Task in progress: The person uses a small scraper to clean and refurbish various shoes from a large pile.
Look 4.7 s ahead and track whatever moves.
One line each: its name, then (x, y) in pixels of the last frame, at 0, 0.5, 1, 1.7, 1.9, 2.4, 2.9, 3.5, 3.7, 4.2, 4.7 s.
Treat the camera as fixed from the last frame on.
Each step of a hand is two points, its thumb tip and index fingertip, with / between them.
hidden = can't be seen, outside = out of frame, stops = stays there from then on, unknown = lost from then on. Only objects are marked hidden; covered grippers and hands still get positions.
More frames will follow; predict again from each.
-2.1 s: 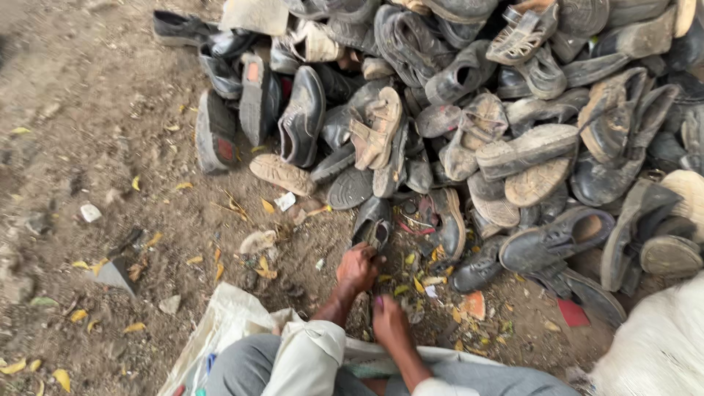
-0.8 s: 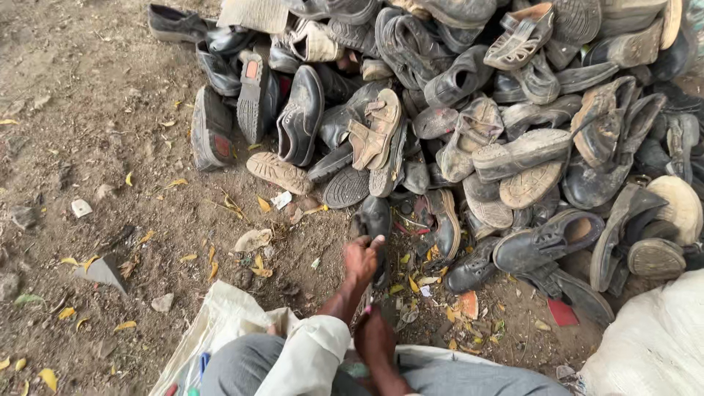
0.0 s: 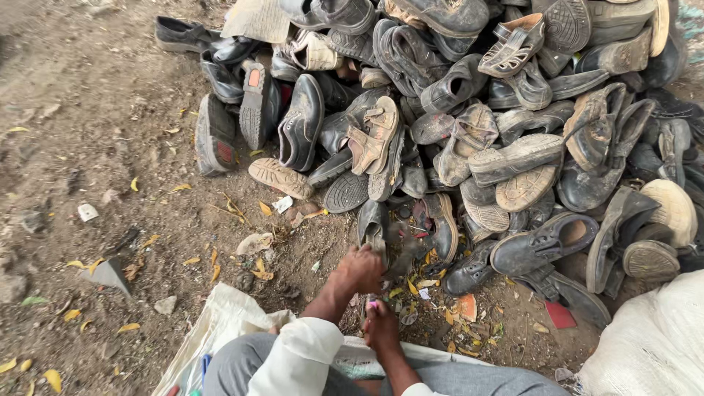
pink-handled scraper knife: (373, 300) (391, 302) (384, 268) (376, 280) (377, 310) (376, 303) (371, 307) (381, 292) (381, 274) (382, 285) (377, 297)
black shoe with worn sole: (372, 236) (324, 269) (331, 300) (334, 300) (336, 298) (336, 300) (340, 289) (359, 264) stops
left hand: (376, 286)/(367, 281) (381, 280)/(374, 272) (377, 255)/(372, 261) (376, 247)/(368, 248) (372, 245)/(370, 247) (371, 241)/(370, 250) (369, 235)/(367, 236) (372, 277)/(372, 271) (374, 258)/(368, 258) (375, 252)/(366, 258) (376, 252)/(369, 257)
right hand: (368, 304)/(366, 309) (392, 304)/(389, 304) (386, 274)/(385, 278) (377, 281)/(378, 282) (376, 313)/(378, 313) (375, 305)/(374, 307) (373, 311)/(369, 316) (380, 295)/(381, 294) (382, 279)/(382, 282) (386, 292)/(384, 299) (378, 299)/(375, 301)

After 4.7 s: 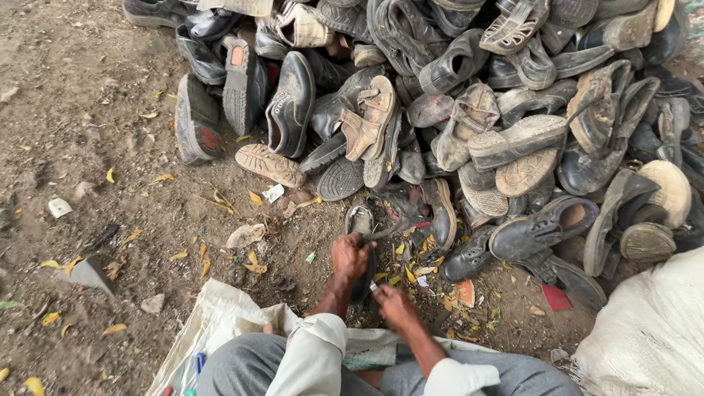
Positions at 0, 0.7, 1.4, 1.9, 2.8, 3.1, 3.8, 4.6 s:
pink-handled scraper knife: (375, 289) (367, 320) hidden hidden (372, 293) (374, 280) (360, 251) (356, 280)
black shoe with worn sole: (360, 253) (362, 247) (363, 245) (363, 248) (360, 246) (363, 246) (362, 244) (363, 239)
black leather shoe upper: hidden hidden hidden (335, 232) (315, 237) (321, 240) (324, 247) (320, 235)
left hand: (373, 244)/(365, 249) (365, 229)/(363, 231) (356, 226)/(354, 232) (318, 213)/(327, 232) (346, 248)/(347, 236) (344, 253)/(350, 239) (342, 253)/(359, 232) (339, 245)/(352, 231)
right hand: (376, 291)/(373, 293) (369, 324)/(365, 328) (348, 300)/(336, 304) (359, 300)/(359, 303) (369, 299)/(371, 302) (373, 287)/(376, 286) (367, 258)/(366, 256) (366, 289)/(369, 298)

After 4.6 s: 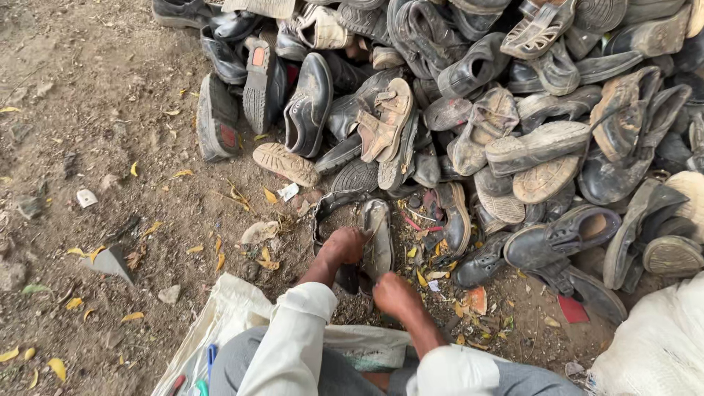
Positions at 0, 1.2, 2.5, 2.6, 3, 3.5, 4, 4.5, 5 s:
pink-handled scraper knife: (370, 282) hidden (401, 292) (403, 297) (385, 291) (401, 270) (391, 274) (418, 267) (403, 259)
black shoe with worn sole: (377, 242) (375, 241) (376, 245) (375, 244) (376, 245) (358, 267) (358, 267) (371, 271) outside
black leather shoe upper: (336, 236) (332, 239) (330, 245) (329, 246) (330, 249) (149, 264) hidden hidden hidden
left hand: (354, 247)/(367, 234) (366, 247)/(354, 234) (367, 251)/(357, 250) (370, 254)/(359, 249) (360, 255)/(355, 251) (106, 284)/(101, 270) (39, 370)/(24, 365) (332, 233)/(329, 251) (174, 125)/(162, 117)
right hand: (379, 292)/(381, 301) (385, 293)/(384, 296) (407, 302)/(409, 307) (409, 308)/(411, 311) (389, 295)/(389, 298) (396, 285)/(400, 283) (390, 291)/(400, 285) (413, 295)/(414, 280) (399, 273)/(395, 274)

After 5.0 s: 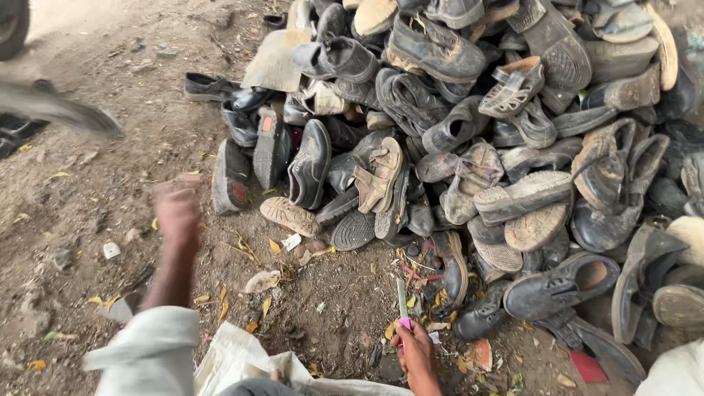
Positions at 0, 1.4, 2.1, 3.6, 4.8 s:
pink-handled scraper knife: (403, 308) (385, 316) (387, 323) (380, 326) (423, 317)
tan strapped sandal: (378, 175) (358, 297) (358, 298) (357, 296) (373, 286)
left hand: (195, 186)/(187, 180) (363, 300)/(364, 300) (368, 304)/(365, 307) (370, 304)/(371, 302) (380, 320)/(391, 281)
right hand: (399, 322)/(395, 324) (389, 323)/(389, 310) (396, 335)/(396, 324) (385, 341)/(388, 325) (419, 336)/(424, 325)

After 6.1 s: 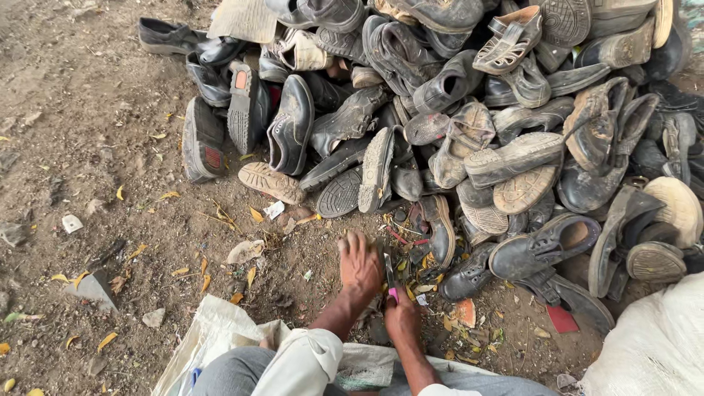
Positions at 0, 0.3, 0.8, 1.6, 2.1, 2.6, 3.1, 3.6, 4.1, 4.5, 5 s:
pink-handled scraper knife: (391, 280) (392, 280) (394, 283) (391, 285) (393, 307) (391, 311) (413, 291) (397, 288) (406, 276) (398, 277) (381, 284)
tan strapped sandal: (363, 262) (370, 273) (373, 279) (372, 274) (374, 280) (379, 284) (364, 290) (364, 290) (363, 284) (355, 267) (356, 261)
left hand: (376, 259)/(369, 239) (378, 258)/(372, 254) (383, 262)/(377, 263) (379, 258)/(374, 258) (378, 256)/(372, 252) (373, 255)/(370, 256) (350, 241)/(352, 237) (75, 304)/(60, 280) (374, 313)/(356, 285) (367, 289)/(360, 273) (365, 281)/(361, 267)
right hand: (392, 296)/(397, 281) (392, 297)/(397, 283) (395, 295)/(398, 278) (397, 305)/(398, 287) (392, 319)/(395, 300) (394, 323)/(397, 306) (416, 315)/(420, 296) (400, 308)/(407, 288) (404, 300)/(407, 283) (396, 297)/(400, 281) (385, 303)/(387, 285)

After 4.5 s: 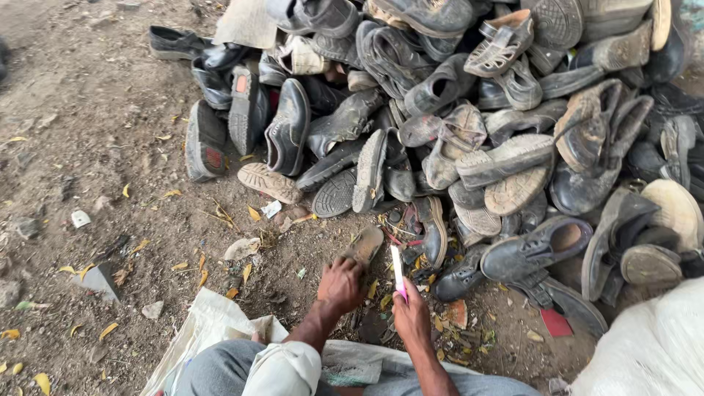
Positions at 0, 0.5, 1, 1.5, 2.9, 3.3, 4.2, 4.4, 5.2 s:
pink-handled scraper knife: (398, 273) (382, 280) (387, 277) (383, 285) (372, 275) (368, 265) (374, 297) (377, 303) (356, 318)
left hand: (367, 284)/(361, 268) (365, 276)/(361, 263) (362, 276)/(367, 271) (360, 272)/(365, 261) (363, 276)/(362, 276) (364, 271)/(364, 272) (368, 271)/(360, 268) (368, 270)/(364, 269) (362, 251)/(360, 251)
right hand: (396, 293)/(400, 277) (385, 299)/(388, 282) (390, 297)/(392, 281) (391, 302)/(391, 285) (378, 289)/(380, 289) (373, 277)/(375, 284) (377, 308)/(382, 314) (381, 311)/(383, 313) (364, 326)/(369, 327)

